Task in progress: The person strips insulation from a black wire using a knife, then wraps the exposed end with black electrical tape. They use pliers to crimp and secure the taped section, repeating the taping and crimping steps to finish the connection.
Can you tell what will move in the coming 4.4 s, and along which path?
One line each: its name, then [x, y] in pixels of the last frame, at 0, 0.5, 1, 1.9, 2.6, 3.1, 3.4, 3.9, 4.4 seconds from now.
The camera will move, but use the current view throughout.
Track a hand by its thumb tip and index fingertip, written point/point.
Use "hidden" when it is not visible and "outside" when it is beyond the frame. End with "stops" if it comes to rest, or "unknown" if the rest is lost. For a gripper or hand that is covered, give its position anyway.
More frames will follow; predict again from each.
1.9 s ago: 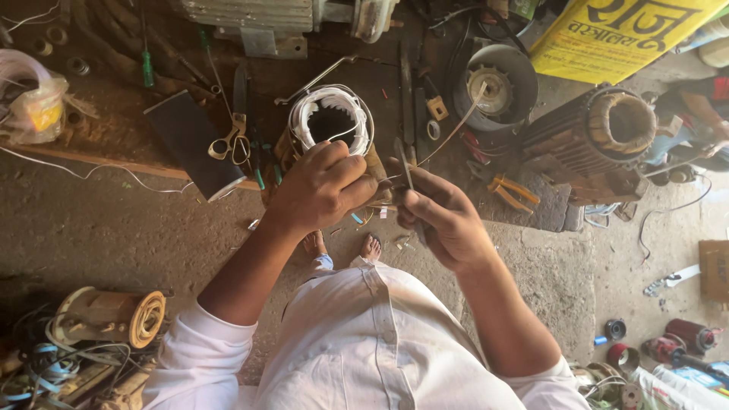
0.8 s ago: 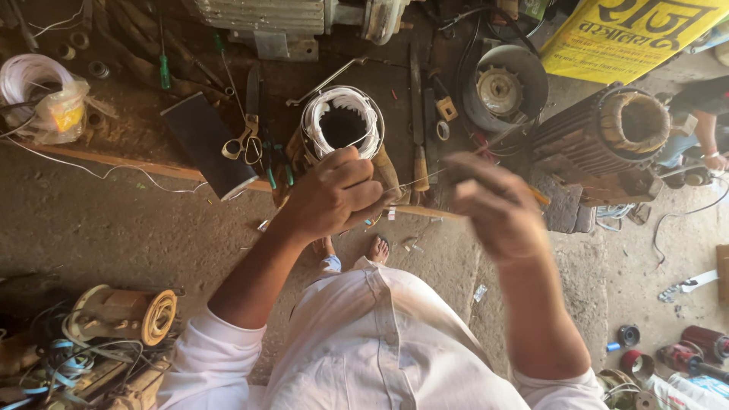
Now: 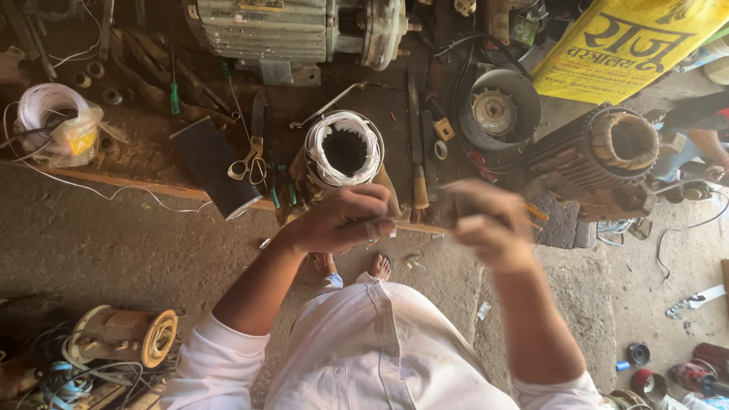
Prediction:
thin metal knife blade: [448, 210] [425, 204] hidden hidden hidden hidden hidden hidden hidden
bunch of black and white lead wires: [370, 222] [370, 215] [362, 208] [364, 213] [363, 218] [365, 223] [361, 227] [322, 233] [338, 224]
left hand: [392, 231]/[367, 232] [383, 199]/[364, 216] [358, 191]/[339, 209] [335, 215]/[337, 185] [378, 223]/[361, 194] [384, 218]/[380, 217] [374, 232]/[367, 225] [322, 235]/[301, 218] [354, 244]/[355, 222]
right hand: [468, 223]/[450, 199] [430, 224]/[414, 193] [531, 159]/[524, 162] [440, 180]/[435, 167] [426, 180]/[421, 170] [403, 229]/[392, 221] [370, 247]/[358, 234] stops

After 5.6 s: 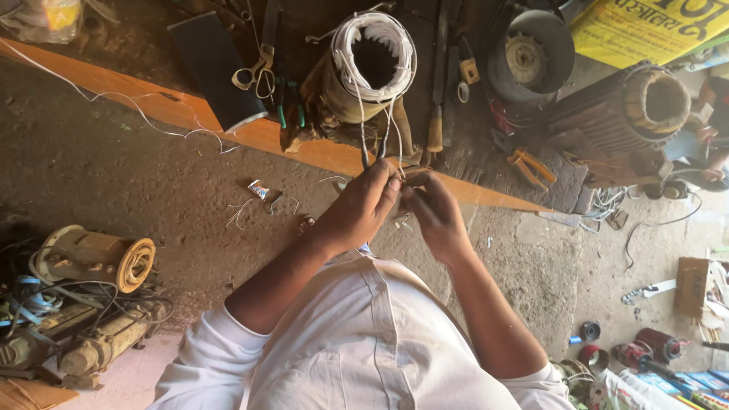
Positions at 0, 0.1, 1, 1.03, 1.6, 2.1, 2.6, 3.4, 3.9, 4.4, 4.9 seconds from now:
left hand: [399, 182]/[396, 181] [400, 182]/[395, 180] [398, 191]/[396, 187] [397, 191]/[397, 186] [403, 188]/[399, 181] [405, 193]/[401, 184] [405, 195]/[403, 186] [403, 198]/[402, 186] [403, 197]/[402, 186] [405, 196]/[405, 186] [411, 196]/[407, 189]
right hand: [408, 194]/[403, 185] [407, 200]/[402, 188] [406, 204]/[403, 200] [407, 204]/[403, 199] [406, 223]/[406, 215] [421, 175]/[425, 175] [433, 180]/[433, 180] [419, 214]/[414, 218] [428, 196]/[423, 196] [422, 184]/[418, 179] [423, 213]/[415, 211]

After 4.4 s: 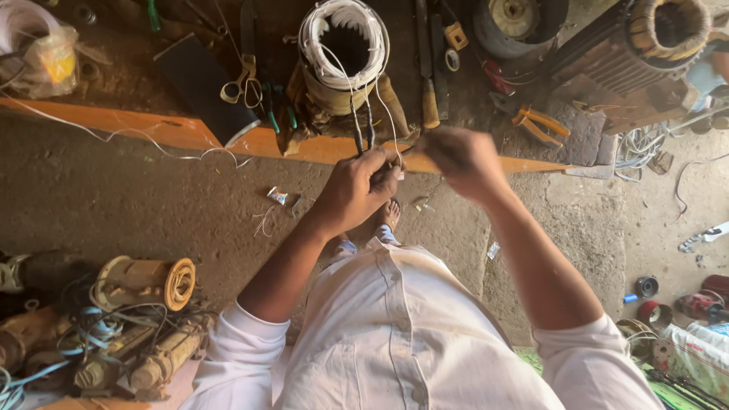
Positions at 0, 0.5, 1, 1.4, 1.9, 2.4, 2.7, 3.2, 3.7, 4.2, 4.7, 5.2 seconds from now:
left hand: [400, 177]/[398, 167] [406, 176]/[401, 169] [400, 172]/[400, 162] [399, 172]/[396, 161] [399, 171]/[398, 160] [405, 174]/[400, 163] [404, 170]/[401, 159] [403, 170]/[401, 160] [402, 167]/[397, 152] [403, 167]/[401, 155] [403, 165]/[402, 154] [404, 160]/[400, 152]
right hand: [420, 162]/[416, 157] [425, 191]/[417, 191] [429, 166]/[422, 167] [424, 167]/[419, 169] [414, 166]/[407, 168] [425, 172]/[417, 171] [404, 178]/[398, 188] [409, 175]/[403, 185] [410, 197]/[420, 161] [409, 164]/[408, 153] [414, 175]/[409, 159] [418, 173]/[413, 151]

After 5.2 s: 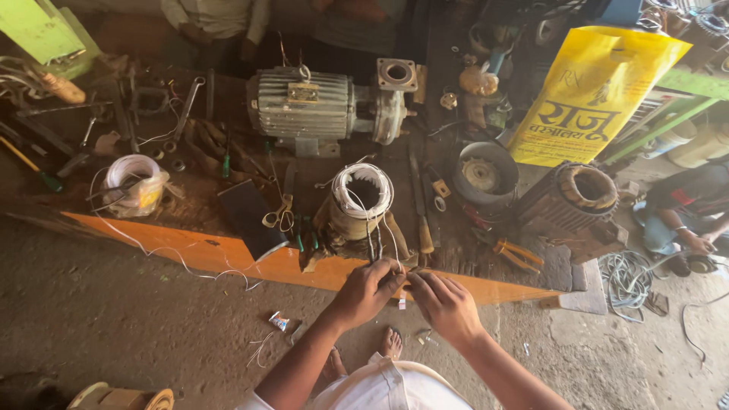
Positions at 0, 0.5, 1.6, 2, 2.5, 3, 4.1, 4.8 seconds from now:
orange-handled pliers: [510, 251] [510, 251] [510, 251] [510, 251] [496, 250] [437, 302] [443, 304] [448, 300]
green-handled pliers: [306, 233] [306, 233] hidden hidden [301, 333] [366, 314] [375, 311] [376, 313]
bunch of black and white lead wires: [377, 253] [372, 256] [371, 267] stops
left hand: [404, 276]/[401, 270] [398, 283]/[396, 276] [329, 215]/[290, 192] [316, 195]/[300, 202] [311, 320]/[314, 326] [376, 315]/[363, 319] [384, 311]/[369, 317] [385, 313]/[368, 314]
right hand: [416, 287]/[412, 269] [412, 288]/[415, 273] [406, 306]/[407, 293] [469, 283]/[482, 267] [489, 254]/[498, 228] [441, 319]/[441, 310] [446, 320]/[445, 299] [464, 334]/[439, 307]

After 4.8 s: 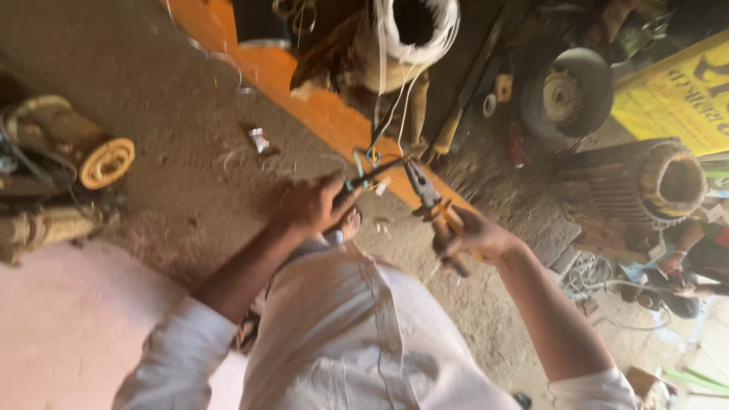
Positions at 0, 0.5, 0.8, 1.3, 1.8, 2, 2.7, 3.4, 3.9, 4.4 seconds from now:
orange-handled pliers: [436, 213] [444, 198] [442, 218] [444, 215] [441, 221] [466, 213] [465, 214] [419, 223] [395, 209] [403, 201]
green-handled pliers: [355, 183] [362, 192] [360, 190] [360, 186] [363, 185] [349, 183] [321, 36] [322, 53] stops
bunch of black and white lead wires: [377, 134] [377, 134] [377, 134] [377, 134] [377, 134] [377, 134] [377, 134] [390, 137] stops
left hand: [364, 189]/[346, 179] [363, 201]/[344, 196] [362, 199]/[343, 195] [363, 197]/[345, 187] [365, 194]/[347, 190] [357, 191]/[337, 188] [351, 35]/[331, 3] [419, 165]/[414, 158] [419, 168]/[423, 159] [420, 171]/[425, 158]
right hand: [431, 253]/[423, 215] [444, 229]/[460, 183] [442, 238]/[447, 191] [435, 241]/[442, 184] [432, 236]/[421, 213] [452, 219]/[455, 195] [453, 212]/[465, 207] [398, 245]/[401, 222] [370, 224]/[385, 206] [379, 216]/[393, 189]

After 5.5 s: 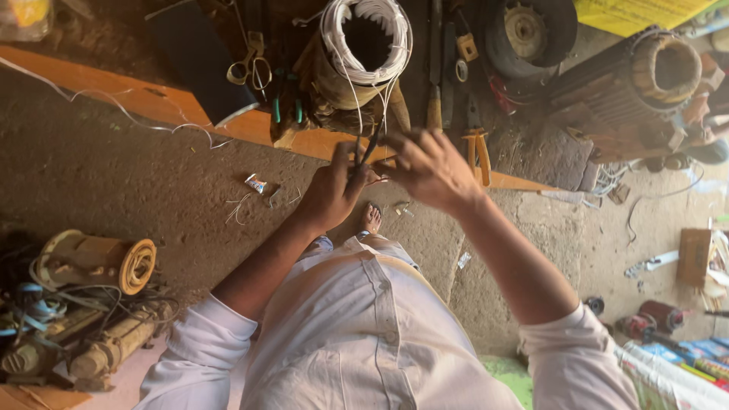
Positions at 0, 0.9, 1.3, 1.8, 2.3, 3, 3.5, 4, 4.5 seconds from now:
roll of black electrical tape: [461, 71] [461, 71] [461, 71] [436, 117] [410, 164] [425, 157] [413, 175] [393, 171] [382, 142]
bunch of black and white lead wires: [366, 150] [353, 145] [335, 156] [340, 158] [340, 145] [360, 145] [332, 139] [340, 138] [342, 134]
left hand: [375, 159]/[365, 140] [386, 165]/[379, 162] [372, 174]/[355, 145] [378, 178]/[373, 171] [383, 173]/[373, 156] [379, 186]/[383, 168] [372, 165]/[367, 153] [379, 168]/[380, 155] [374, 165]/[366, 159]
right hand: [386, 167]/[385, 157] [409, 163]/[395, 154] [424, 143]/[418, 137] [445, 63]/[455, 36] [416, 179]/[403, 170] [445, 169]/[420, 158] [431, 178]/[415, 175] [410, 190]/[401, 186] [399, 163]/[409, 132]

